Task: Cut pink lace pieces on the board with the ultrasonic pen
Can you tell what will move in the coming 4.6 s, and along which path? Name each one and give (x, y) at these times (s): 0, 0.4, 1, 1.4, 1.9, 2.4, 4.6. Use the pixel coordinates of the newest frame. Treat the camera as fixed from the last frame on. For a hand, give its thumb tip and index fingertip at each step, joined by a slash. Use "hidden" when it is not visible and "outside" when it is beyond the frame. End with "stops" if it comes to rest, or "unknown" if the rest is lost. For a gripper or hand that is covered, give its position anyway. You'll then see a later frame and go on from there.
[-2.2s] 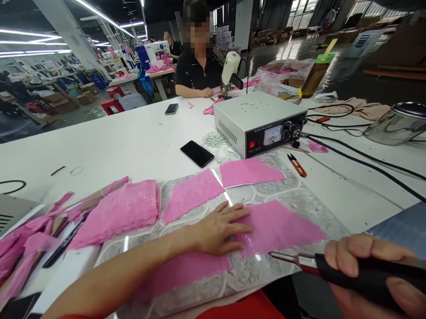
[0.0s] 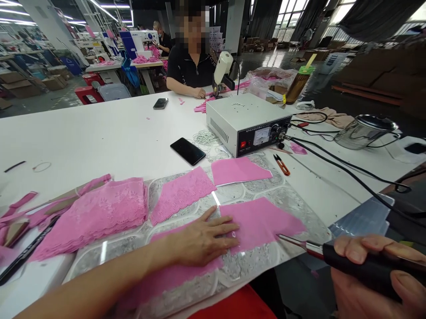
black ultrasonic cutting pen: (393, 276) (365, 277) (317, 278) (316, 277) (313, 286) (305, 284) hidden
left hand: (229, 252)/(239, 246) (224, 249)/(240, 245) (225, 249)/(241, 245) (224, 249)/(241, 246) (197, 287)/(212, 268) (204, 303)/(217, 267) (142, 297)/(161, 276)

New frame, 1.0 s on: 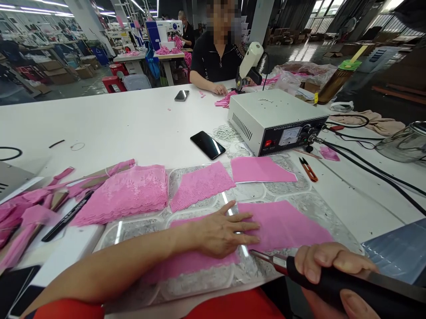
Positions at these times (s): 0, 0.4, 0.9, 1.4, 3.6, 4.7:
black ultrasonic cutting pen: (363, 291) (359, 290) (357, 298) (344, 295) hidden hidden
left hand: (241, 244)/(257, 243) (241, 244)/(258, 244) (213, 275)/(228, 260) (220, 291)/(232, 260) (160, 274)/(177, 258) (161, 268)/(169, 253)
right hand: (346, 284)/(342, 279) (338, 280)/(340, 283) (337, 288)/(334, 286) (333, 293)/(330, 293) unknown

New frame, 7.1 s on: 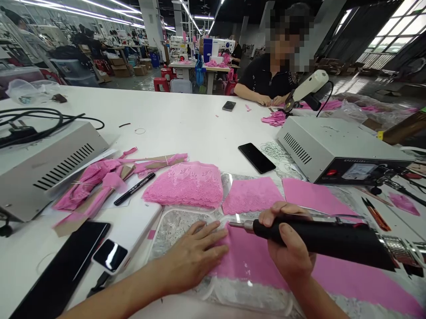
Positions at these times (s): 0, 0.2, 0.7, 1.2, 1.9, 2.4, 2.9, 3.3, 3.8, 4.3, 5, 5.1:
black ultrasonic cutting pen: (319, 238) (317, 238) (328, 236) outside outside outside outside outside outside (383, 244) (352, 233) (345, 231)
left hand: (217, 257)/(230, 250) (218, 258)/(231, 249) (214, 252)/(232, 248) (211, 248)/(232, 245) (213, 250)/(232, 244) (211, 250)/(232, 245) (213, 250)/(231, 244) (213, 249)/(232, 243) (212, 252)/(230, 245) (212, 262)/(229, 253) (209, 270)/(226, 261) (208, 272)/(225, 263)
right hand: (280, 222)/(283, 213) (278, 220)/(282, 213) (288, 219)/(293, 212) (367, 237)/(369, 231) (380, 246)/(382, 237) (384, 256)/(384, 247) (390, 257)/(389, 248) (410, 283)/(409, 275) (400, 275)/(397, 270) (332, 228)/(337, 222) (311, 220)/(314, 215) (304, 218)/(306, 213)

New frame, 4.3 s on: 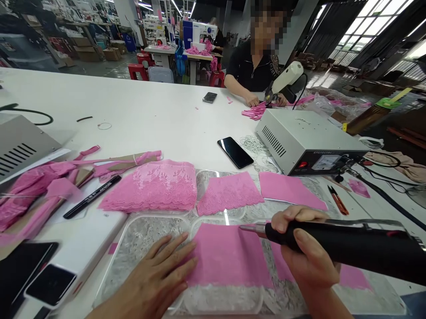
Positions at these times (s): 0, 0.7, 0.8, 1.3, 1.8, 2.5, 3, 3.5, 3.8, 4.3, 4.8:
black ultrasonic cutting pen: (339, 244) (312, 235) (306, 234) (293, 234) (255, 237) (247, 243) (234, 255) (228, 261) (211, 275) (215, 274) outside
left hand: (181, 274)/(201, 261) (178, 284)/(196, 270) (176, 285)/(195, 273) (173, 295)/(191, 279) (164, 310)/(181, 290) (166, 315)/(179, 292) outside/(173, 302) outside/(172, 304) outside/(172, 304) outside/(175, 303) (231, 280)/(248, 269)
right hand: (296, 228)/(301, 222) (276, 222)/(279, 217) (270, 221)/(272, 216) (262, 221)/(266, 217) (228, 228)/(230, 222) (220, 232)/(227, 227) (210, 245)/(216, 238) (205, 253)/(215, 246) (187, 268)/(197, 261) (191, 269)/(199, 260) (405, 224)/(396, 208)

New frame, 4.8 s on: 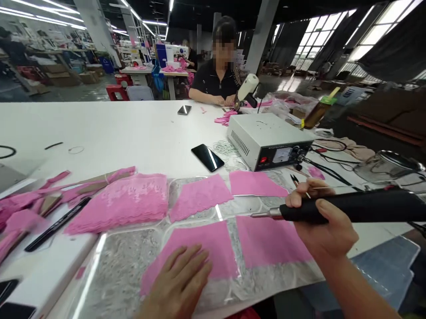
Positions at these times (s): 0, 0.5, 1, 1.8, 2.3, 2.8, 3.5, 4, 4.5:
black ultrasonic cutting pen: (349, 208) (317, 196) (314, 195) (316, 197) (308, 197) (308, 198) (389, 205) (382, 209) (386, 209)
left hand: (196, 280)/(212, 266) (251, 251)/(253, 237) (251, 252)/(254, 237) (250, 252)/(255, 238) (251, 252)/(254, 237) (250, 253)/(253, 238) (238, 248)/(251, 237) stops
right hand: (311, 199)/(306, 187) (289, 193)/(287, 188) (289, 194)/(286, 187) (289, 195)/(287, 188) (281, 196)/(279, 190) (280, 196)/(280, 193) (351, 196)/(351, 193) (346, 201)/(347, 198) (350, 202)/(350, 198)

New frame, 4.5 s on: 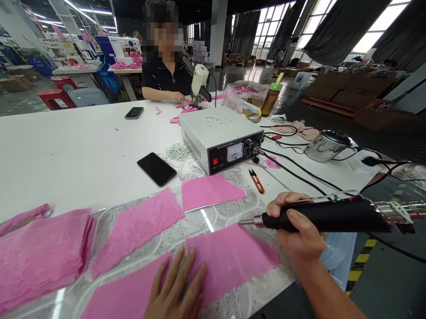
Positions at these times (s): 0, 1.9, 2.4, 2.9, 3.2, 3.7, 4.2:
black ultrasonic cutting pen: (321, 215) (409, 266) (381, 252) (373, 249) (352, 241) (335, 236) (295, 228)
right hand: (290, 210)/(290, 205) (357, 248)/(350, 243) (336, 239)/(330, 231) (326, 237)/(324, 232) (312, 231)/(308, 222) (299, 227)/(298, 222) (263, 223)/(263, 217)

